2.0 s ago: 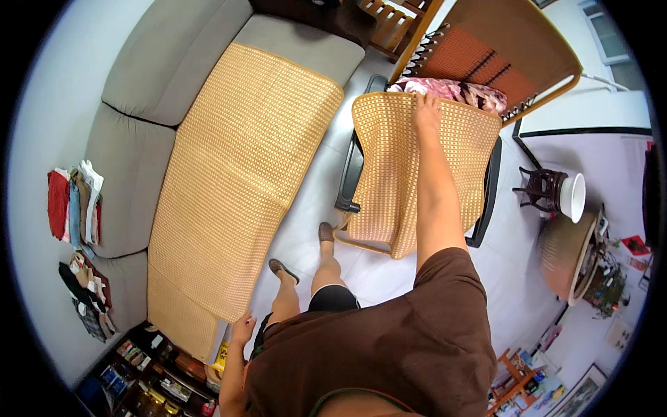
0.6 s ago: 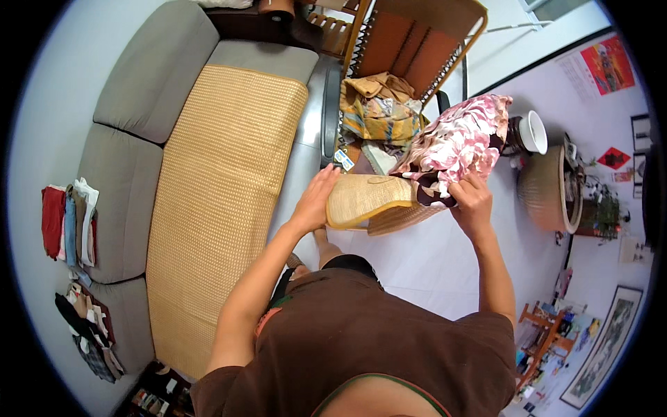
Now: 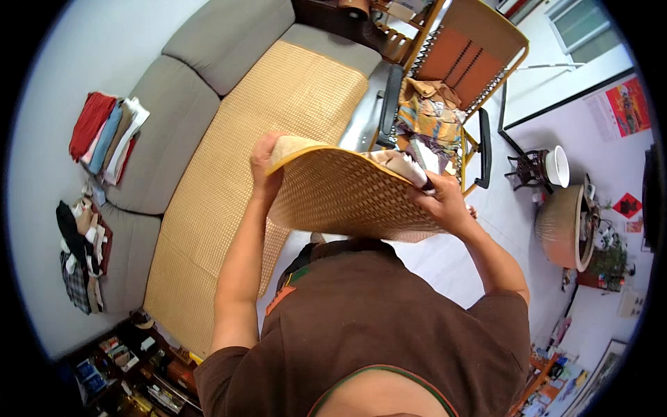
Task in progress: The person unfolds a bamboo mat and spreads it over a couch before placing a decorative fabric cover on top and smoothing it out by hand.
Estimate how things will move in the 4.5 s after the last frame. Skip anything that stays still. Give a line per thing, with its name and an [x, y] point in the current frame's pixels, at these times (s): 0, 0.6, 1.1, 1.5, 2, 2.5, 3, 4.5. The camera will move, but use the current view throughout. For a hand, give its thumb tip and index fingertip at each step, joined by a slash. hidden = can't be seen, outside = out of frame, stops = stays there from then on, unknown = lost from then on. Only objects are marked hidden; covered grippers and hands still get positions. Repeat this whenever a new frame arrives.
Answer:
small woven bamboo mat: [344, 193] [228, 144] [249, 165] [255, 172] [258, 201] [272, 192] [279, 165] [265, 95]
pink floral pillow: [401, 165] [205, 71] [237, 105] [272, 108] [265, 107] [273, 106] [269, 80] [301, 21]
left hand: [289, 142]/[285, 137] [133, 184]/[133, 175] [190, 167]/[193, 163] [230, 184]/[229, 178] [231, 226]/[223, 228] [253, 211]/[251, 213] [274, 170]/[272, 168] [208, 80]/[207, 82]
right hand: [411, 193]/[410, 177] [212, 92]/[210, 94] [274, 114]/[277, 112] [321, 90]/[327, 89] [305, 111]/[308, 109] [306, 107]/[302, 92] [298, 93]/[295, 89] [272, 58]/[268, 58]

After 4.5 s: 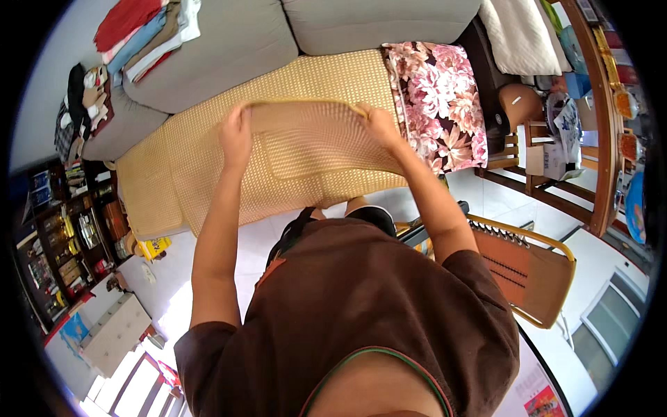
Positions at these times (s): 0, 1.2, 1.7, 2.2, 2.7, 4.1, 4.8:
small woven bamboo mat: [318, 141] [393, 98] [418, 105] [421, 99] stops
left hand: [252, 106]/[253, 101] outside [354, 153]/[352, 147] [329, 192]/[326, 190] [297, 204]/[295, 199] [196, 261]/[192, 261] [214, 252]/[203, 244]
right hand: [362, 113]/[358, 106] [487, 98]/[487, 94] [467, 117]/[469, 113] [413, 172]/[411, 166] [413, 132]/[411, 128] [372, 181]/[370, 174] [385, 179]/[385, 173]

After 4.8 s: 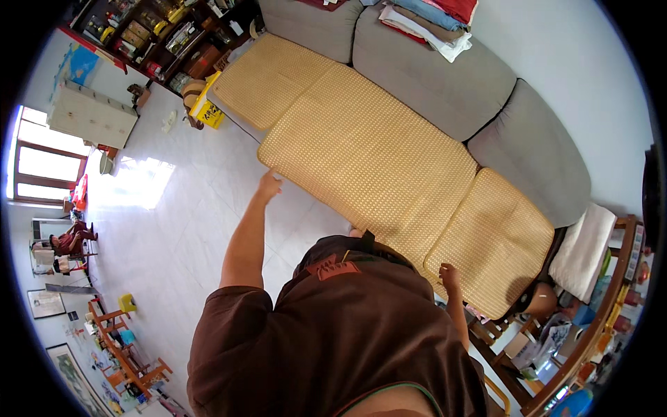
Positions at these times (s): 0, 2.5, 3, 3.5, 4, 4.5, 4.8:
left hand: [280, 177]/[277, 162] [305, 166]/[303, 160] [218, 128]/[222, 144] [209, 102]/[207, 115] [180, 89]/[179, 101] [267, 183]/[263, 187] [262, 173]/[259, 175]
right hand: [440, 265]/[441, 261] [621, 283]/[632, 246] [465, 202]/[468, 215] [455, 142]/[463, 155] [465, 115]/[474, 127] [386, 201]/[390, 206] [372, 226]/[377, 232]

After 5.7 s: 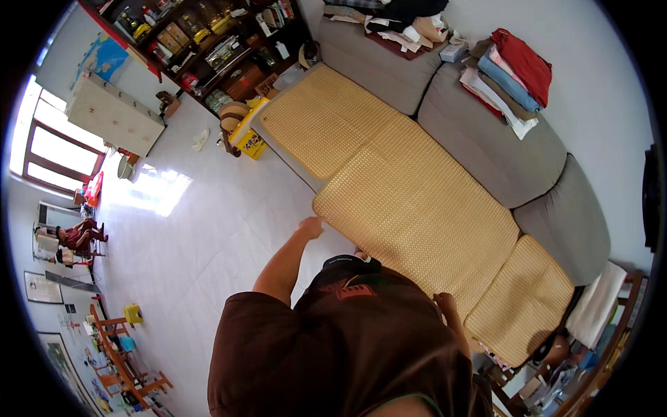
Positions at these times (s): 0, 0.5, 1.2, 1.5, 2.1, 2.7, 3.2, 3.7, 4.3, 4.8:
left hand: [322, 227]/[325, 215] [325, 231]/[327, 221] [326, 216]/[330, 209] [330, 220]/[336, 213] [312, 235]/[318, 228] [319, 192]/[325, 188] [314, 138]/[318, 136] [322, 163]/[326, 163] [372, 140]/[378, 127] [411, 116]/[412, 112]
right hand: [434, 292]/[435, 297] [424, 286]/[426, 292] [401, 290]/[402, 294] [398, 293]/[399, 299] [379, 317]/[380, 323] [378, 278]/[377, 278] [341, 213]/[341, 212] [338, 245]/[338, 244] [350, 221]/[354, 231] [355, 218]/[360, 225]

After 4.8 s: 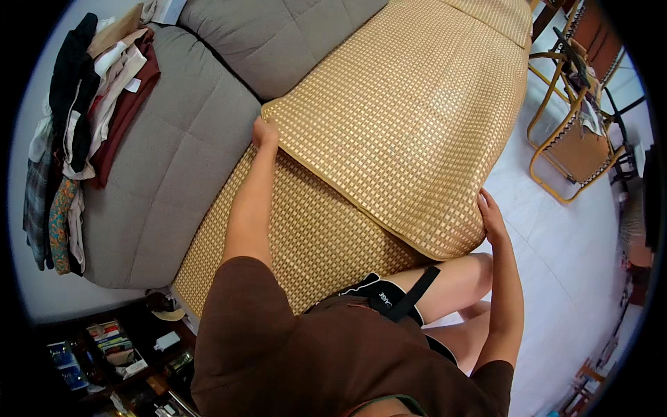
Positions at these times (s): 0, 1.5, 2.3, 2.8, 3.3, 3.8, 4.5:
long woven bamboo mat: [406, 125] [408, 127] [406, 131] [408, 130] [406, 130] [405, 129] [416, 116]
left hand: [272, 115]/[263, 117] [336, 88]/[319, 77] [320, 94]/[301, 85] [300, 94]/[292, 94] [278, 104]/[269, 110] [270, 101]/[265, 104] [440, 150]/[436, 127]
right hand: [478, 193]/[477, 186] [425, 192]/[429, 167] unknown

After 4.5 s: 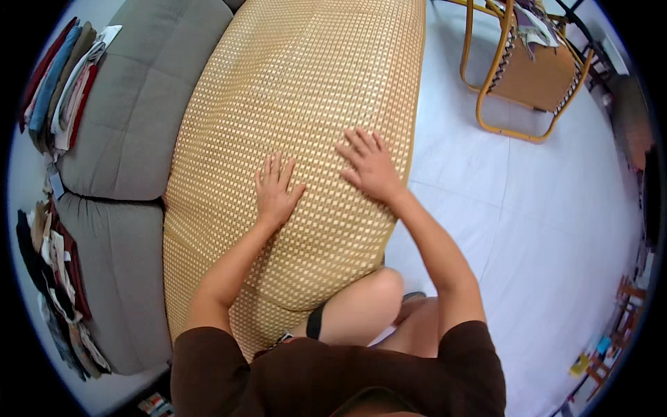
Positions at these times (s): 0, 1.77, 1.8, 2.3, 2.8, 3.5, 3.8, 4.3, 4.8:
long woven bamboo mat: [297, 130] [299, 109] [299, 109] [299, 109] [289, 101] [281, 84] [277, 87] [260, 84] [265, 77]
left hand: [303, 181]/[290, 156] [314, 185]/[297, 182] [317, 182]/[299, 180] [270, 121]/[246, 124] [240, 90]/[210, 99] [221, 75]/[212, 97] [218, 83]/[212, 99] [217, 138]/[198, 154] [204, 113]/[189, 135]
right hand: [343, 167]/[339, 142] [424, 93]/[417, 92] [421, 83]/[413, 81] [348, 48]/[332, 43] [286, 51]/[271, 44] [231, 54]/[230, 46] [228, 54]/[236, 49] [245, 91]/[228, 96] [241, 29]/[238, 21]

